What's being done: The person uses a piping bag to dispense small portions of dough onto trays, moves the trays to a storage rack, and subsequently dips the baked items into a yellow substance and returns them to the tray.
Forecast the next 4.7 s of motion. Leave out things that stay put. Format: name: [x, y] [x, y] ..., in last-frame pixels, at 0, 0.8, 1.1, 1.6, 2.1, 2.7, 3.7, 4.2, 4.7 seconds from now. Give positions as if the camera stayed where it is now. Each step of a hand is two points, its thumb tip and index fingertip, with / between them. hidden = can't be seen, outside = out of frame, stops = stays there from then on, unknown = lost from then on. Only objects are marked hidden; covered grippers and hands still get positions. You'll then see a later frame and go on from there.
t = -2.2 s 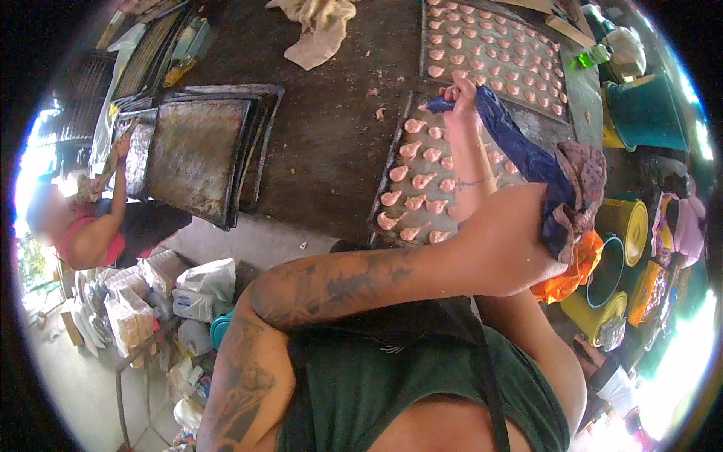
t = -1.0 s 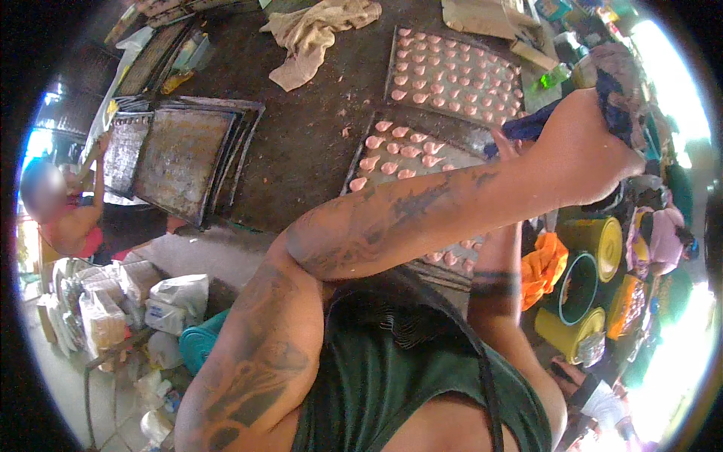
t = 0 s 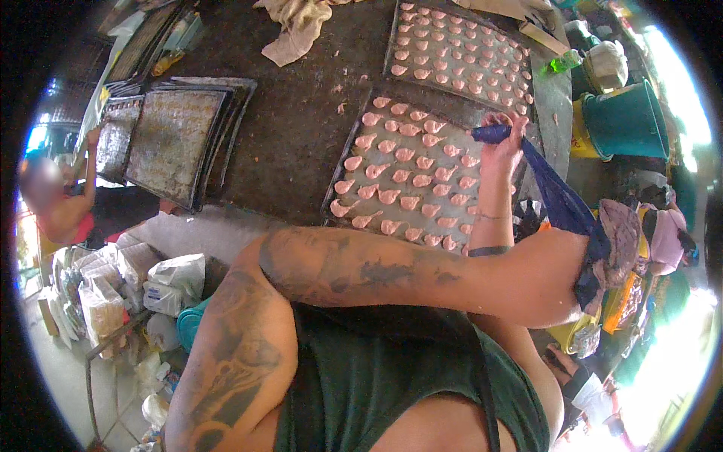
blue cloth piping bag: [565, 203] [570, 214] [577, 228] [585, 234] [252, 188] [278, 70] stops
baking tray of pink teardrop dough: [420, 175] [420, 175] [420, 175] [420, 175] [420, 175] [438, 185] [356, 154] [329, 160] [314, 160]
left hand: [579, 300]/[579, 285] [584, 283]/[583, 277] [584, 292]/[583, 284] [580, 313]/[582, 299] [243, 256]/[235, 231] [314, 202]/[317, 185] [259, 320]/[244, 241] [273, 325]/[247, 274] [288, 322]/[257, 275]
right hand: [523, 120]/[509, 123] [529, 130]/[526, 138] [535, 139]/[533, 144] [565, 158]/[561, 158] [326, 134]/[327, 130] [501, 196]/[510, 189] [525, 118]/[523, 124] [528, 103]/[529, 113] [540, 113]/[536, 113]

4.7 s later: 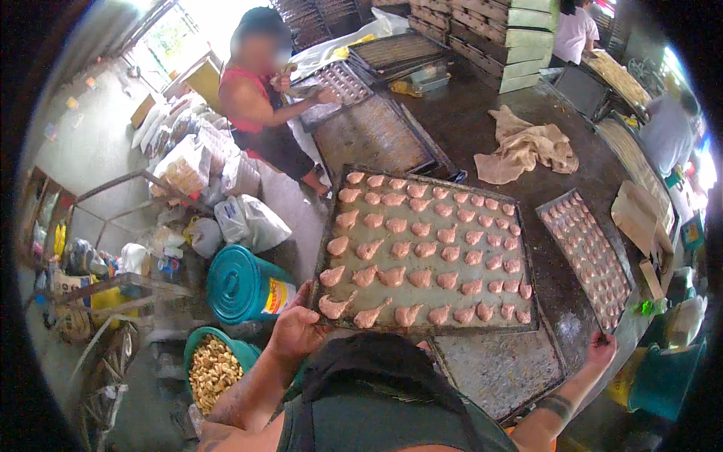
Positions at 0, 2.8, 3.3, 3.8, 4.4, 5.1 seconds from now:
baking tray of pink teardrop dough: [429, 251] [226, 120] [222, 118] [220, 120] [214, 127] [212, 122]
baking tray of small pink dough drops: [587, 258] hidden hidden hidden outside outside
left hand: [318, 323]/[330, 280] [178, 165]/[188, 154] [184, 166]/[189, 154] [185, 162]/[192, 149] [175, 146]/[184, 138] [159, 131]/[171, 121]

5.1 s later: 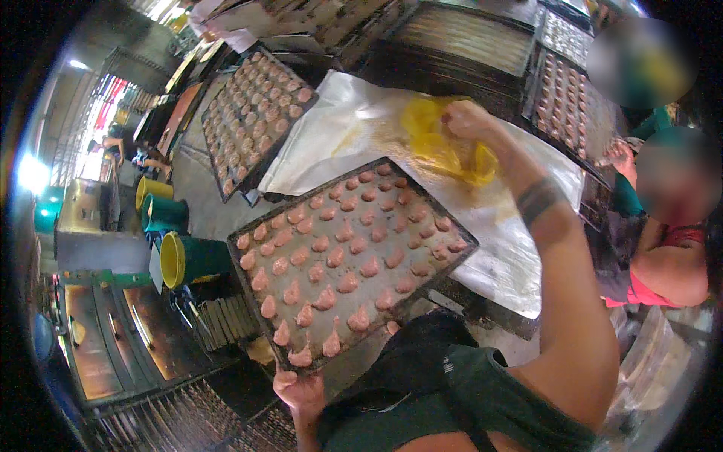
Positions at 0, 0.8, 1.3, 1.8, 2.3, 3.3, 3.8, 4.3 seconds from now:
baking tray of pink teardrop dough: [345, 254] [336, 259] [326, 257] [307, 264] [319, 262] [331, 252] [298, 262] [300, 261]
left hand: [291, 376]/[285, 340] [270, 360]/[265, 327] [287, 360]/[268, 320] [290, 345]/[280, 305] [287, 343]/[275, 304] [278, 361]/[260, 323] [289, 346]/[274, 304] [294, 339]/[282, 294]
right hand: [447, 132]/[449, 130] [419, 134]/[417, 131] [379, 170]/[372, 160] [324, 150]/[323, 136] [378, 133]/[378, 118] [452, 118]/[454, 114] [301, 243]/[298, 230] [226, 198]/[227, 184]

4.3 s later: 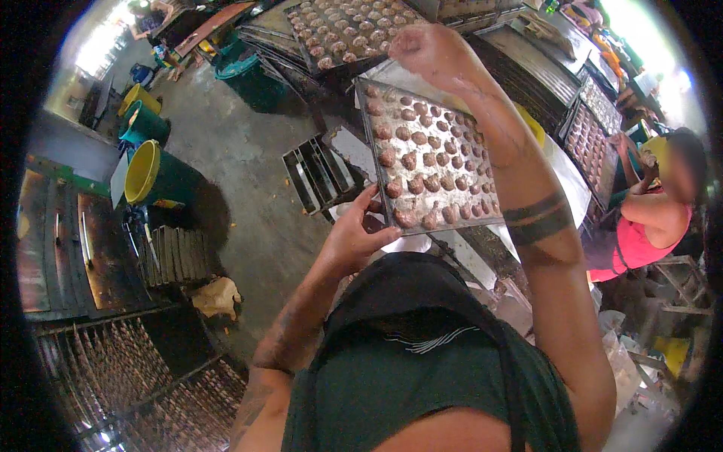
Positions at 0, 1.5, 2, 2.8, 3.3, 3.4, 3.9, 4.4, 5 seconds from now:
baking tray of pink teardrop dough: [435, 158] [443, 170] [440, 171] [435, 163] [432, 168] [434, 213] [263, 377] [185, 425] [208, 354]
left hand: [399, 234]/[376, 188] [388, 253]/[366, 210] [385, 243]/[371, 201] [396, 238]/[382, 194] [404, 254]/[378, 214] [405, 281]/[375, 238] [286, 420]/[254, 397] [225, 444]/[211, 434] [233, 388]/[230, 384]
right hand: [401, 70]/[397, 60] [517, 114]/[518, 112] [517, 167]/[514, 158] [448, 35]/[446, 20] [518, 163]/[510, 150] [509, 185]/[502, 173] [419, 218]/[414, 206] [251, 344]/[247, 336] [219, 334]/[223, 317]

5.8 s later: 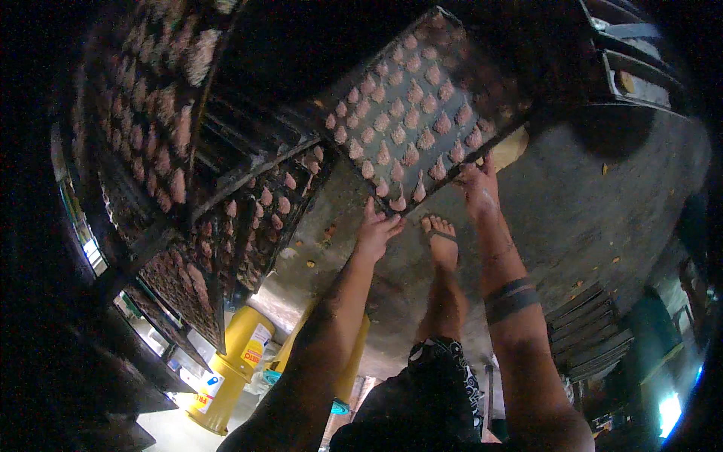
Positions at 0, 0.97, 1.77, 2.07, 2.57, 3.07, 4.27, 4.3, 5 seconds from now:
left hand: [397, 219]/[372, 199] [350, 336]/[350, 320] [497, 386]/[508, 372] [526, 432]/[534, 424] outside outside outside outside outside
right hand: [465, 165]/[477, 149] [504, 323]/[506, 317] [411, 404]/[409, 406] [464, 420]/[467, 418] [427, 424]/[426, 422] [456, 447]/[456, 445] outside outside outside

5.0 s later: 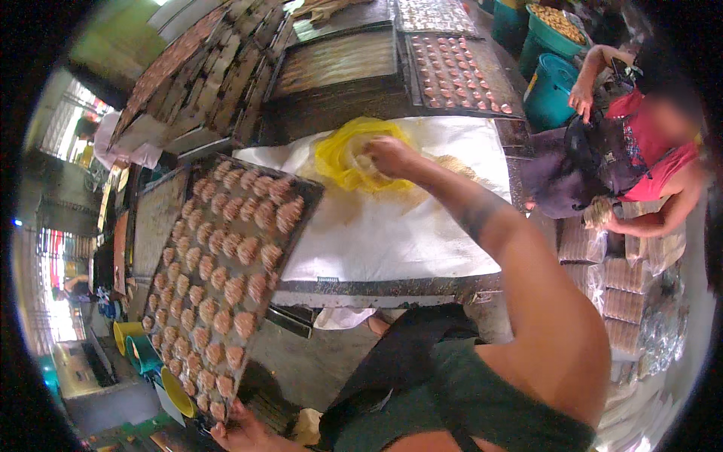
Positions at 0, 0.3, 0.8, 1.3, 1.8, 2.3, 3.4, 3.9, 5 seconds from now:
baking tray of ridged pink dough: [220, 277] [282, 293] [305, 268] [314, 260] [310, 260] [311, 256] [185, 308] [248, 390] outside
left hand: [218, 428]/[203, 403] [250, 420]/[234, 395] [265, 378]/[256, 344] [277, 367]/[268, 339] [287, 359]/[265, 323] [293, 356]/[273, 320] outside/[210, 445] outside outside
right hand: [372, 159]/[363, 153] [350, 168]/[351, 168] [366, 152]/[372, 153] [395, 144]/[394, 143] [289, 224]/[277, 211] [276, 174]/[276, 162] [376, 159]/[374, 148] [321, 191]/[338, 182] [289, 447]/[290, 444]

